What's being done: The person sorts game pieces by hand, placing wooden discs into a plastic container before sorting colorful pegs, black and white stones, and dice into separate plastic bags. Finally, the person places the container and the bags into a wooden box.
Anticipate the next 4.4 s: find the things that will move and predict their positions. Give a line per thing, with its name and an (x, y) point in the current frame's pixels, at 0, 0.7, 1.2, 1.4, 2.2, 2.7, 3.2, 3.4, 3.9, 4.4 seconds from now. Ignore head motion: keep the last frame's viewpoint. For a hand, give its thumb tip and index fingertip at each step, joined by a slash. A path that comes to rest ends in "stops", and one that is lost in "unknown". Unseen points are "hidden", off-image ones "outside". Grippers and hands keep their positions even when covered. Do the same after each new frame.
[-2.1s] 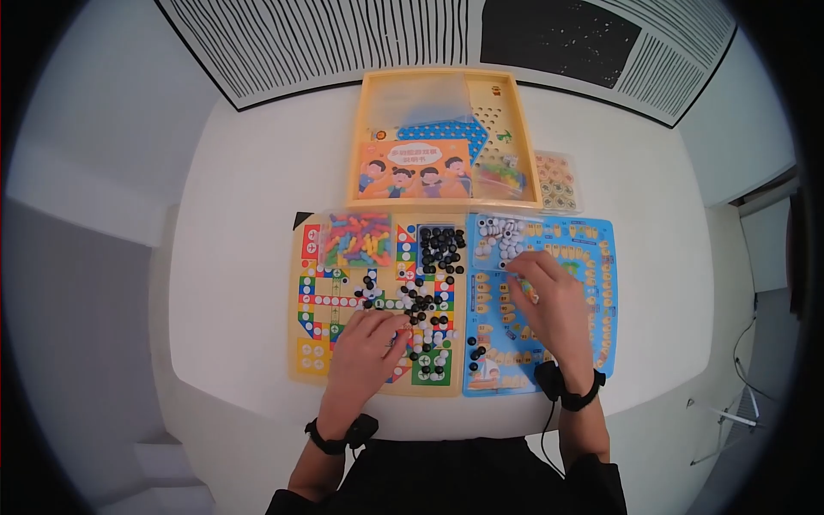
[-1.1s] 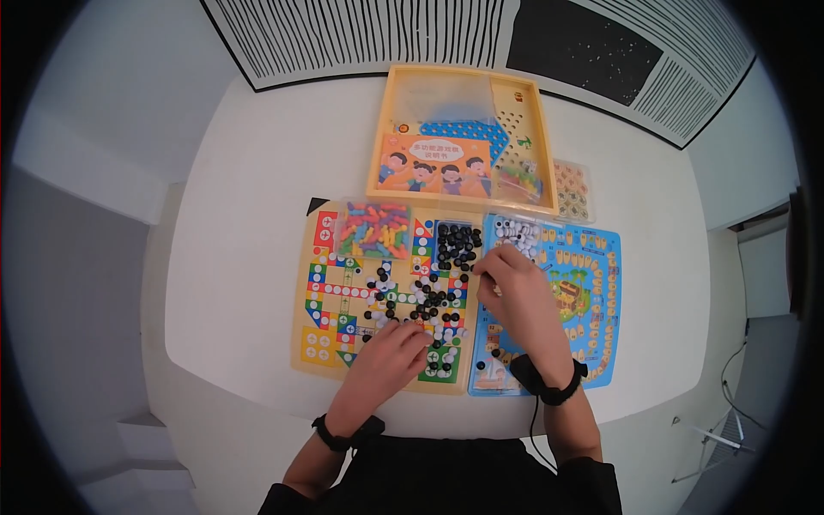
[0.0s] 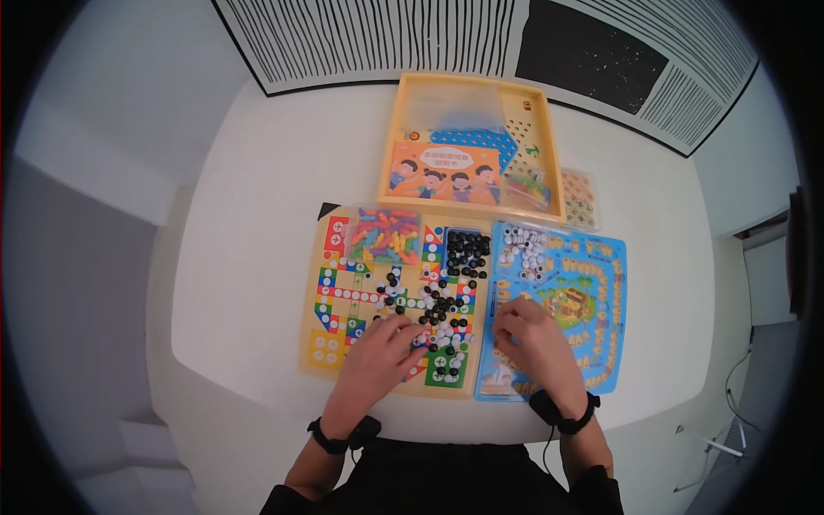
left hand: (424, 355)/(423, 332) (435, 346)/(442, 324) (452, 348)/(457, 335) (446, 345)/(449, 334) (440, 348)/(443, 333) (431, 343)/(433, 333) (452, 326)/(452, 301) (449, 317)/(456, 297) (444, 313)/(449, 302) (434, 267)/(435, 247)
right hand: (503, 341)/(501, 332) (463, 357)/(444, 337) (482, 347)/(482, 334) (504, 329)/(507, 313) (475, 349)/(470, 337) (520, 307)/(519, 295) (534, 308)/(536, 294) (534, 321)/(535, 308) (534, 328)/(535, 316) (493, 340)/(493, 326)

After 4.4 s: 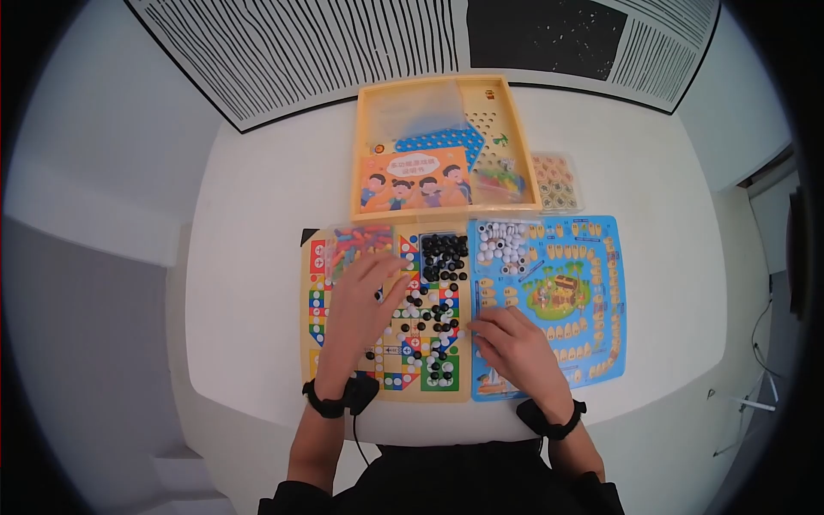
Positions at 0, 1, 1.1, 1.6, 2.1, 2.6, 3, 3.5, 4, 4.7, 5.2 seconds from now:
left hand: (406, 277)/(403, 258) (434, 332)/(432, 315) (436, 334)/(434, 316) (436, 332)/(435, 322) (430, 333)/(429, 327) (436, 254)/(428, 233) (423, 352)/(424, 332) (426, 341)/(425, 326) (427, 336)/(421, 330) (413, 280)/(410, 261) (411, 349)/(410, 331)
right hand: (478, 340)/(475, 327) (501, 315)/(500, 298) (487, 342)/(484, 324) (490, 334)/(489, 331) (497, 340)/(498, 320) (486, 366)/(483, 356) (499, 338)/(496, 325) (461, 346)/(457, 329) (495, 327)/(492, 317) (457, 353)/(442, 338) (451, 347)/(450, 342)

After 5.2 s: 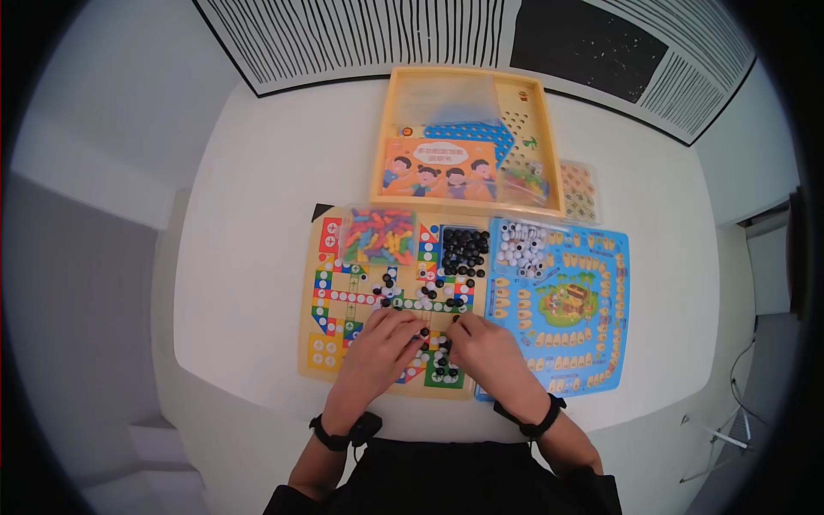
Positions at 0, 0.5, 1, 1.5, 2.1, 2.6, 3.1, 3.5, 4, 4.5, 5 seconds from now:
black game stone: hidden hidden hidden hidden hidden hidden hidden hidden hidden (456, 327) (477, 275)
left hand: (421, 342)/(423, 324) (421, 341)/(425, 325) (414, 339)/(416, 326) (417, 338)/(416, 328) (421, 372)/(423, 356) (405, 357)/(403, 347) (474, 322)/(477, 310) (462, 281)/(468, 254) (429, 373)/(431, 351) (441, 373)/(442, 360) (436, 373)/(441, 355)
right hand: (460, 343)/(461, 339) (489, 312)/(489, 296) (451, 357)/(449, 348) (528, 283)/(530, 269) (468, 373)/(461, 363) (442, 369)/(437, 356) (519, 292)/(522, 274) (501, 352)/(503, 340) (468, 356)/(466, 331) (467, 348)/(466, 335) (482, 289)/(488, 275)

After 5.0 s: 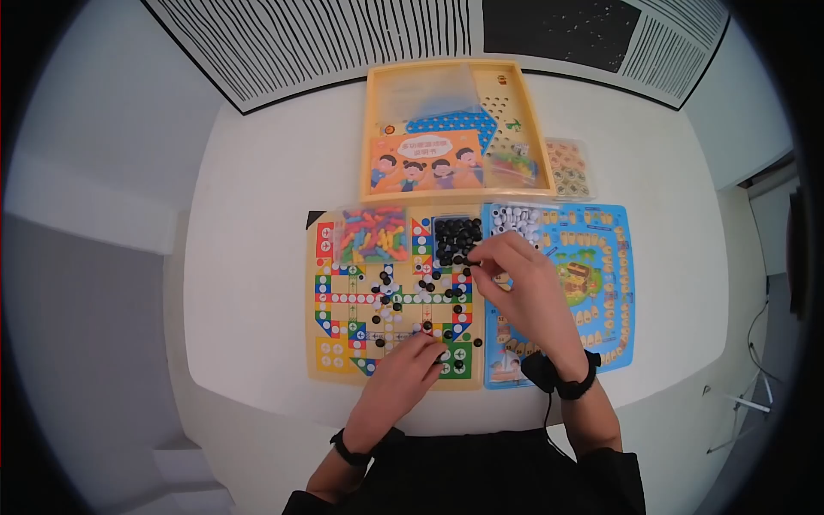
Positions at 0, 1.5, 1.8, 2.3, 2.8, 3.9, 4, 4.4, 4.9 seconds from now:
left hand: (442, 366)/(445, 347) (436, 364)/(440, 356) (452, 270)/(459, 256) (411, 331)/(412, 314) (456, 376)/(457, 363) (411, 351)/(406, 338) (411, 352)/(406, 339) (428, 346)/(432, 325) (426, 358)/(433, 343)
right hand: (475, 276)/(479, 261) (479, 357)/(472, 345) (479, 355)/(474, 346) (491, 316)/(488, 303) (459, 347)/(458, 329) (478, 282)/(474, 268) (469, 292)/(464, 277) (468, 331)/(458, 322) (480, 286)/(473, 276)

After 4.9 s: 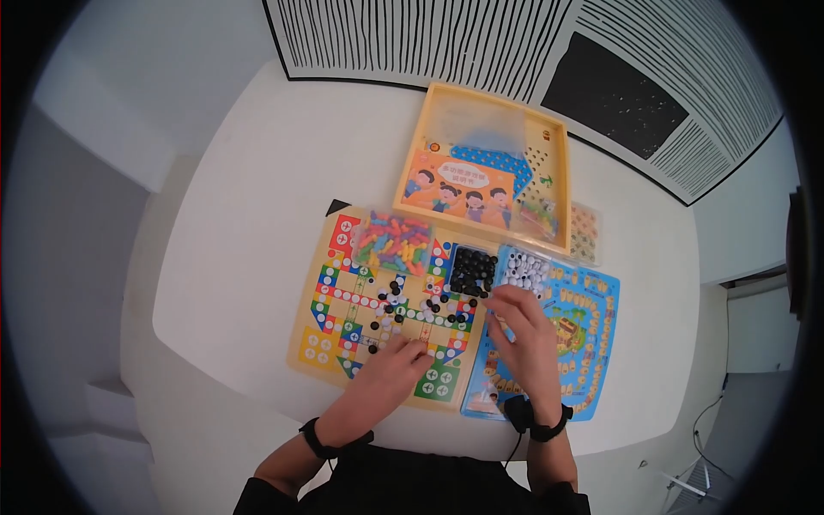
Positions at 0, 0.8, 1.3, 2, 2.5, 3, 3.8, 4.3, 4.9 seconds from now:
black game stone: hidden hidden (481, 350) (460, 349) (485, 289) hidden hidden hidden hidden
black game stone: hidden (476, 302) (476, 302) (476, 302) (476, 302) (471, 327) hidden hidden hidden
black game stone: (375, 326) (375, 326) (375, 326) (375, 326) (375, 326) (375, 326) (377, 328) (473, 292) hidden
left hand: (415, 374)/(426, 361) (413, 390)/(421, 383) (419, 375)/(429, 368) (438, 298)/(447, 280) (378, 347)/(381, 331) (380, 334)/(385, 307) (375, 334)/(373, 327) (465, 301)/(467, 288) (463, 267)/(466, 252)
right hand: (492, 319)/(491, 309) (460, 354)/(456, 342) (494, 323)/(496, 308) (466, 361)/(466, 351) (494, 308)/(492, 288) (477, 346)/(472, 333) (449, 334)/(440, 316) (485, 337)/(489, 327) (453, 324)/(453, 305)

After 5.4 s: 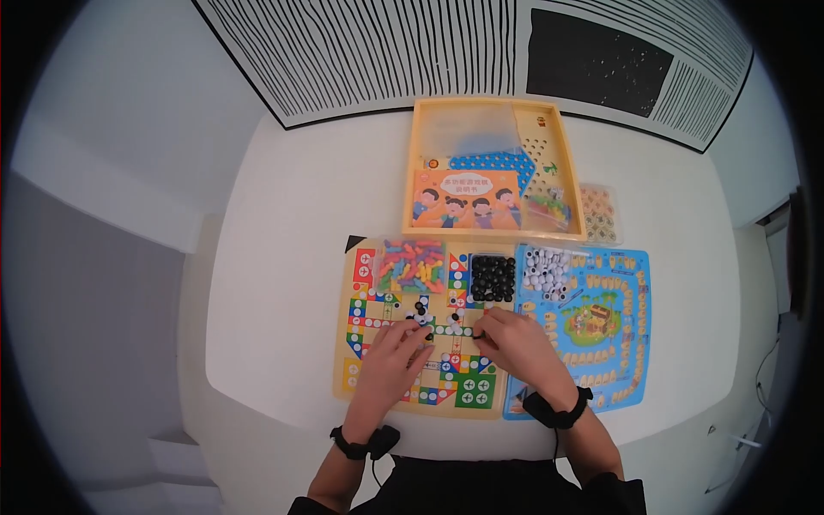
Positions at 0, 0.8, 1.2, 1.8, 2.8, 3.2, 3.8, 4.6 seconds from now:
black game stone: (429, 336) (430, 333) (474, 278) hidden hidden hidden hidden hidden
black game stone: hidden hidden hidden (413, 324) (437, 328) (468, 323) hidden hidden
white game stone: hidden hidden hidden (416, 315) (516, 301) (523, 308) (566, 288) hidden
left hand: (429, 349)/(426, 334) (428, 339)/(425, 334) (470, 284)/(469, 271) (413, 331)/(408, 314) (433, 334)/(431, 322) (466, 329)/(465, 317) (421, 319)/(415, 301) (418, 335)/(416, 325)
right hand: (478, 339)/(481, 332) (466, 333)/(456, 323) (502, 338)/(496, 327) (439, 335)/(421, 317) (512, 312)/(511, 300) (521, 317)/(522, 306) (564, 297)/(568, 286) (438, 329)/(428, 318)

